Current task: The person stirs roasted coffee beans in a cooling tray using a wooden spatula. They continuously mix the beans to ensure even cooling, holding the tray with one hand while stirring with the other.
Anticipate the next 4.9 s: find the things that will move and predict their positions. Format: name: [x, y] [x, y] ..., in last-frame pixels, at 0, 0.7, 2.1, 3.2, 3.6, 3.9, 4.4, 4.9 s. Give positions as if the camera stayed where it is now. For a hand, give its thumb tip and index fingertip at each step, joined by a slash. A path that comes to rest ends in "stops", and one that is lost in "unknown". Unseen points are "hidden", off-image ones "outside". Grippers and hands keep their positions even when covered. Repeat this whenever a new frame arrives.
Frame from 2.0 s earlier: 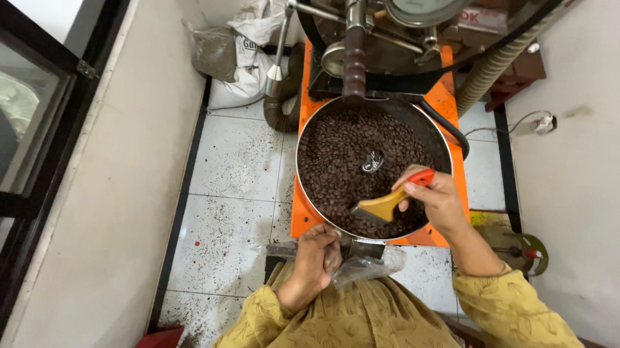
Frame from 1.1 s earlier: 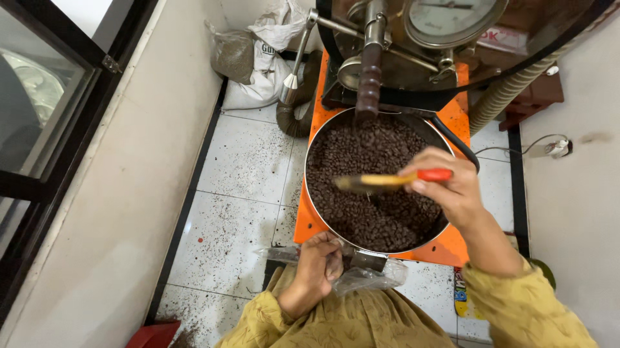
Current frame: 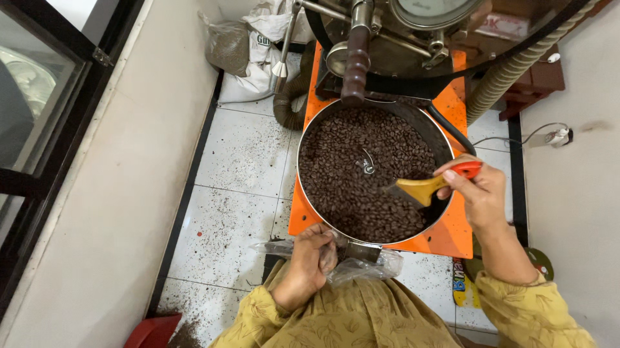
yellow brush with red handle tip: [429, 186] [405, 203] [402, 138] [408, 195] [399, 199] [384, 206] [348, 160] [433, 172]
right hand: [444, 172]/[438, 173] [418, 185]/[415, 196] [403, 146]/[405, 139] [427, 178]/[421, 181] [422, 182]/[414, 182] [400, 188]/[396, 192] [355, 170]/[350, 160] [436, 159]/[439, 167]

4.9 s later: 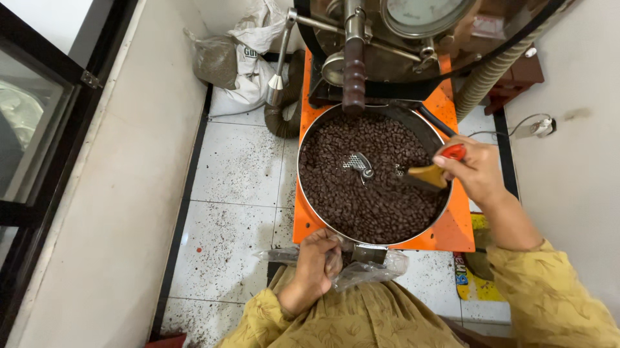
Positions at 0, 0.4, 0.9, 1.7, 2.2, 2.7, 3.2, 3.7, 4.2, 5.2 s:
yellow brush with red handle tip: [433, 171] [405, 203] [400, 200] [385, 189] [354, 152] [422, 177] [388, 207] [386, 209] [384, 209] [419, 164]
right hand: [435, 158]/[439, 166] [414, 187]/[407, 192] [412, 181]/[407, 186] [411, 179]/[402, 176] [360, 162]/[357, 151] [426, 168]/[429, 179] [399, 191]/[392, 196] [397, 194]/[390, 197] [397, 198]/[391, 198] [420, 150]/[424, 157]

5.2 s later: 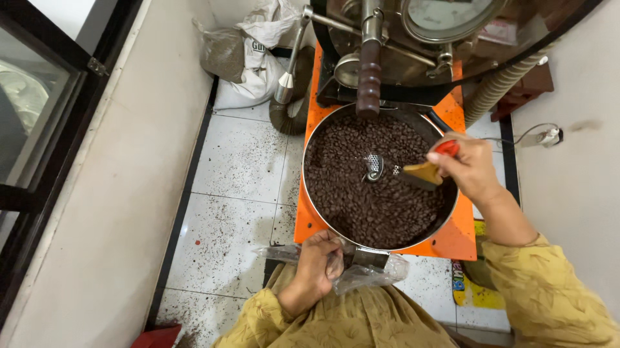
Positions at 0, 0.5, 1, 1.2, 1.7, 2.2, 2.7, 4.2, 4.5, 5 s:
yellow brush with red handle tip: [426, 169] [400, 203] [398, 201] [389, 207] [338, 178] [386, 156] [427, 191] [391, 205] [397, 205] [388, 205]
right hand: [428, 155]/[433, 163] [410, 180]/[406, 190] [413, 179]/[407, 184] [402, 189]/[396, 194] [342, 185]/[342, 177] [388, 167]/[389, 158] [430, 183]/[429, 185] [403, 187]/[399, 189] [408, 185]/[404, 185] [401, 188]/[395, 188]

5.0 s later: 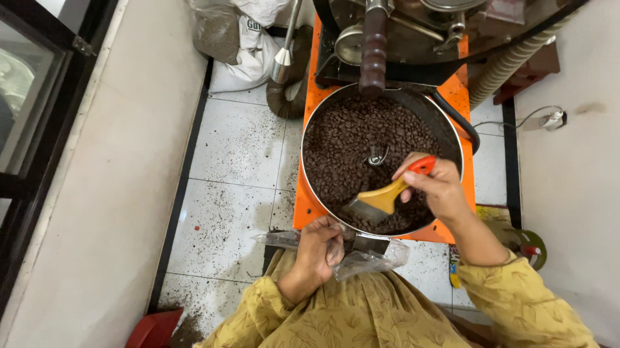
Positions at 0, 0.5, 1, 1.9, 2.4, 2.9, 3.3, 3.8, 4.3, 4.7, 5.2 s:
yellow brush with red handle tip: [389, 193] [344, 160] [388, 122] [439, 162] [416, 187] [394, 188] [393, 195] [391, 200] [452, 133] [427, 146] [407, 188]
right hand: [403, 176]/[396, 176] [353, 167]/[350, 156] [403, 126]/[400, 119] [441, 149]/[446, 158] [423, 172]/[425, 183] [413, 162]/[406, 166] [409, 174]/[402, 175] [405, 184]/[398, 187] [471, 131]/[468, 132] [429, 143]/[433, 144] [416, 169]/[413, 174]

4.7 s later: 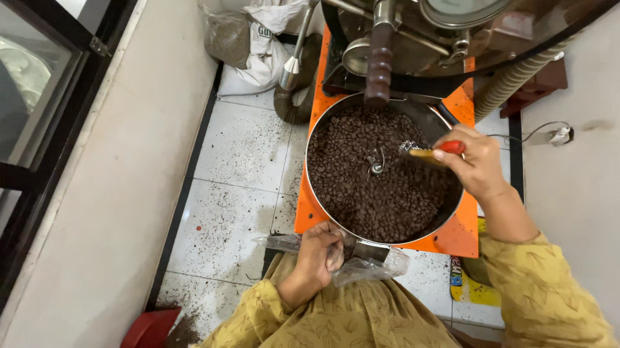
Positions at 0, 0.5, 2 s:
yellow brush with red handle tip: [432, 154] [411, 194] [400, 178]
right hand: [434, 151]/[439, 152] [421, 176]/[417, 181] [428, 162]/[418, 159]

